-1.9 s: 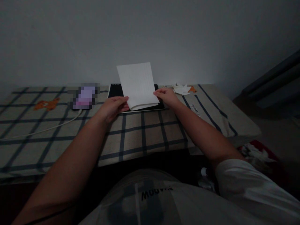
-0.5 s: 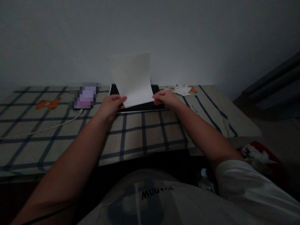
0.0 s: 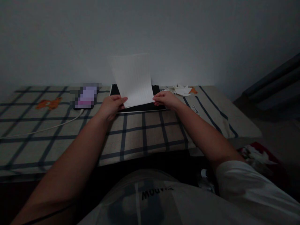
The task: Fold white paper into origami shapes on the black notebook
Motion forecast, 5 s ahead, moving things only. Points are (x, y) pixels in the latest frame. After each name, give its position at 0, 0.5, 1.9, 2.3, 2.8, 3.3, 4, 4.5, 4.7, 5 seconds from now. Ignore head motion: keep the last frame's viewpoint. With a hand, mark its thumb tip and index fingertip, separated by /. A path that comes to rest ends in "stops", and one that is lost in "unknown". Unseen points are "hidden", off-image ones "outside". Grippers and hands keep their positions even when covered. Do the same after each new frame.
white sheet of paper: (135, 81) (138, 85) (140, 86) (140, 91) (140, 94) (141, 98) (140, 100) (139, 103) stops

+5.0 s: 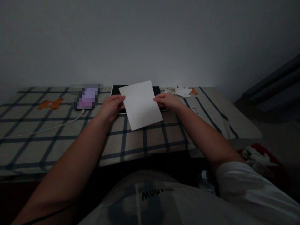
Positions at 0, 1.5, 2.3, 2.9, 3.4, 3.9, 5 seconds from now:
left hand: (126, 98)/(125, 99) (118, 93)/(117, 94) (136, 110)/(136, 107) (131, 105)/(132, 104) (140, 99)/(136, 100) (143, 101)/(138, 95) (147, 102)/(139, 94)
right hand: (150, 101)/(153, 101) (150, 103)/(153, 103) (155, 98)/(154, 99) (152, 103)/(148, 103) (155, 102)/(149, 102) (154, 104)/(149, 102) (156, 101)/(150, 98)

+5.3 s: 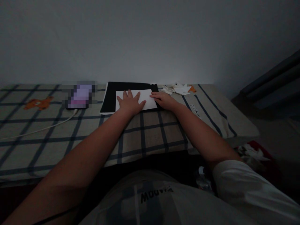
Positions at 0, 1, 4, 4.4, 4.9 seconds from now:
left hand: (145, 100)/(138, 92) (153, 97)/(148, 91) (155, 99)/(151, 91) stops

